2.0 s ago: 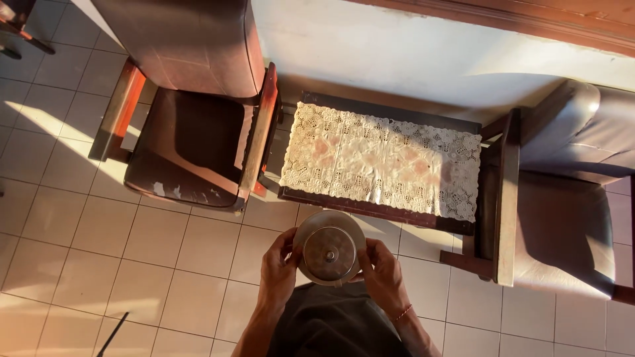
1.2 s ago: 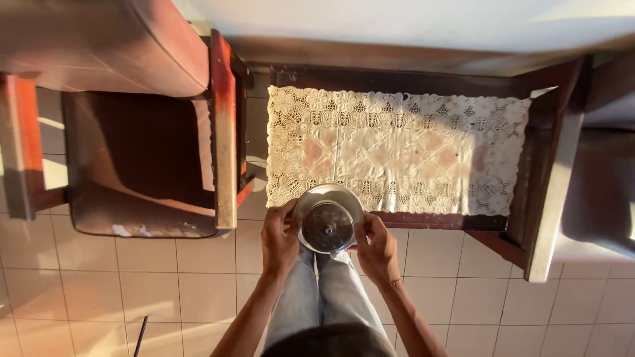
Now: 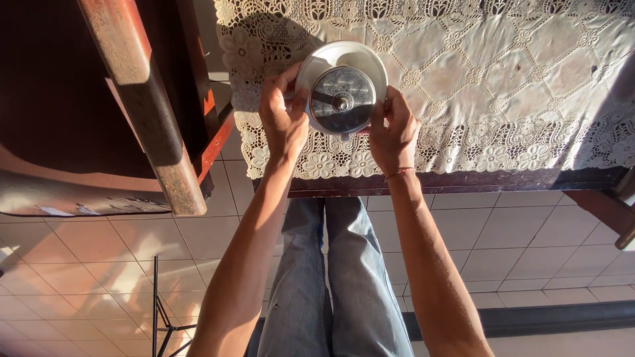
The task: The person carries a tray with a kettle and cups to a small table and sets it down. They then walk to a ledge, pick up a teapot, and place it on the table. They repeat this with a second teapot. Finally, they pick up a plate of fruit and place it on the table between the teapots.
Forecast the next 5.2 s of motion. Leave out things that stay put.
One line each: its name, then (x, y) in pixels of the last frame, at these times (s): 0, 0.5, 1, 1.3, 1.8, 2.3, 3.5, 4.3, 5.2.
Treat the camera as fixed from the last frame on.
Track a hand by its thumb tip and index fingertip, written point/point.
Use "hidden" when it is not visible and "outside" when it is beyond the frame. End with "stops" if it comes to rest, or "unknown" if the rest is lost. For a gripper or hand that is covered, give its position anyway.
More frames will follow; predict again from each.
white lidded cup on saucer: (342, 91) (341, 89) (342, 88) (345, 88) (344, 91) (346, 92) (344, 92) (350, 107) (350, 107)
left hand: (305, 84)/(299, 66) (304, 85)/(299, 68) (283, 93)/(270, 73) (309, 96)/(305, 77) (319, 94)/(317, 73) (323, 90)/(322, 71) (314, 95)/(310, 74) (272, 248)/(253, 208) outside
right hand: (377, 99)/(375, 87) (378, 96)/(374, 83) (385, 109)/(390, 95) (359, 136)/(356, 132) (348, 138)/(348, 135) (344, 139)/(345, 137) (348, 136)/(349, 132) (436, 245)/(448, 226) outside

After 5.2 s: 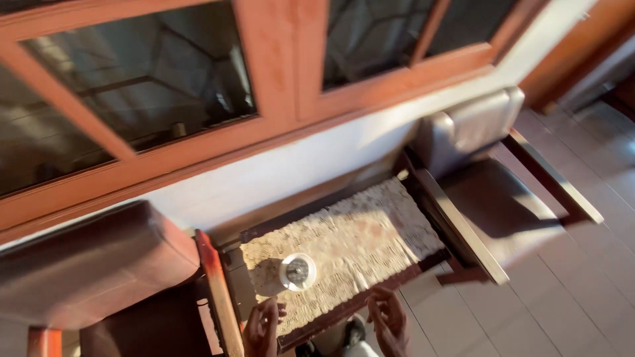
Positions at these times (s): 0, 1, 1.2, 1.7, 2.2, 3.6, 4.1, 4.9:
left hand: (273, 306)/(276, 298) (545, 331)/(542, 337) outside outside outside outside outside outside
right hand: (371, 299)/(371, 288) outside outside outside outside outside outside outside

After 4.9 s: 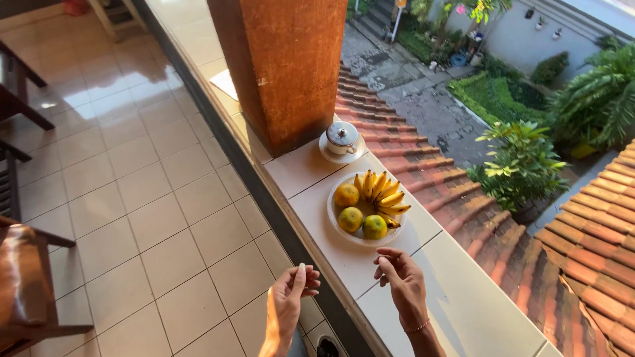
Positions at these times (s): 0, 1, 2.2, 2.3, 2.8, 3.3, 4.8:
white lidded cup on saucer: (341, 140) (341, 140) (341, 140) (341, 140) (338, 144) (338, 148) (449, 347)
left hand: (300, 267)/(313, 268) (315, 148)/(317, 144) (320, 152)/(325, 142) (320, 152)/(324, 142) (319, 145)/(317, 136) (319, 149)/(320, 149) (427, 292)/(427, 308)
right hand: (382, 260)/(378, 251) (353, 141)/(361, 132) (348, 143)/(352, 142) (348, 144)/(351, 141) (362, 147)/(364, 144) (357, 149)/(358, 150) outside

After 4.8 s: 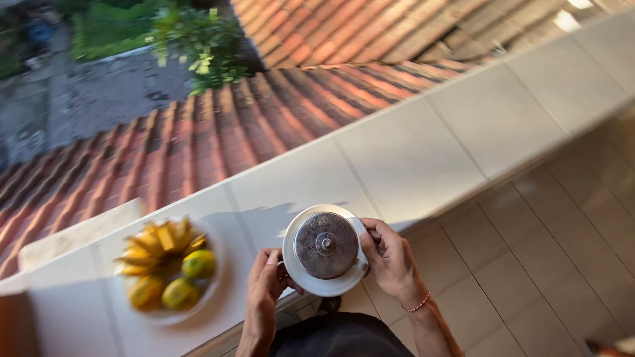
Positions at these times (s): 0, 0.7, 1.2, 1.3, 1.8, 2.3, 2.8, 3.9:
white lidded cup on saucer: (325, 248) (576, 261) outside outside outside outside outside outside
left hand: (275, 254)/(291, 254) (502, 226)/(497, 240) (628, 206)/(614, 223) outside outside outside outside outside
right hand: (361, 232)/(354, 224) (565, 289)/(553, 281) outside outside outside outside outside outside

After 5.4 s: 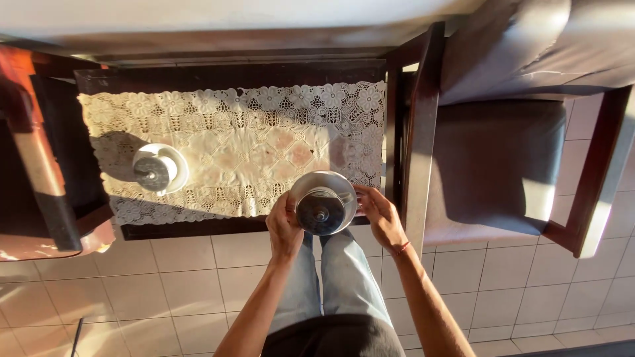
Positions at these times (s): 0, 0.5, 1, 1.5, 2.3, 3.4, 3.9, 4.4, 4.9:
white lidded cup on saucer: (322, 206) (311, 162) (311, 150) (313, 146) (312, 144) (313, 143) (313, 145) (318, 150) (318, 150)
left hand: (303, 200)/(296, 194) (288, 168)/(291, 165) (295, 163)/(295, 162) (294, 158)/(295, 161) (292, 149)/(291, 147) (291, 149)/(292, 147) (292, 149)/(292, 148) (287, 156)/(287, 156) (277, 206)/(279, 208)
right hand: (362, 197)/(351, 189) (334, 162)/(336, 148) (333, 142)/(327, 128) (330, 136)/(330, 125) (312, 160)/(323, 133) (313, 158)/(319, 132) (334, 151)/(341, 133) (338, 152)/(341, 150) (365, 192)/(361, 193)

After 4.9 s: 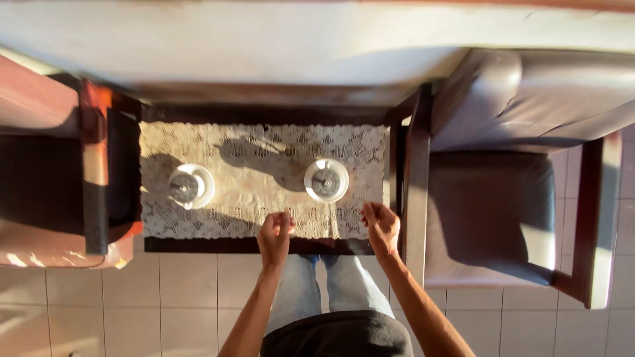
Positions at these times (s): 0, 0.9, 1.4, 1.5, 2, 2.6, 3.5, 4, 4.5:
left hand: (288, 211)/(289, 217) (260, 252)/(284, 261) (373, 286)/(373, 300) (426, 315)/(420, 328) outside outside outside outside outside
right hand: (365, 205)/(362, 207) (477, 308)/(461, 290) outside outside outside outside outside outside outside

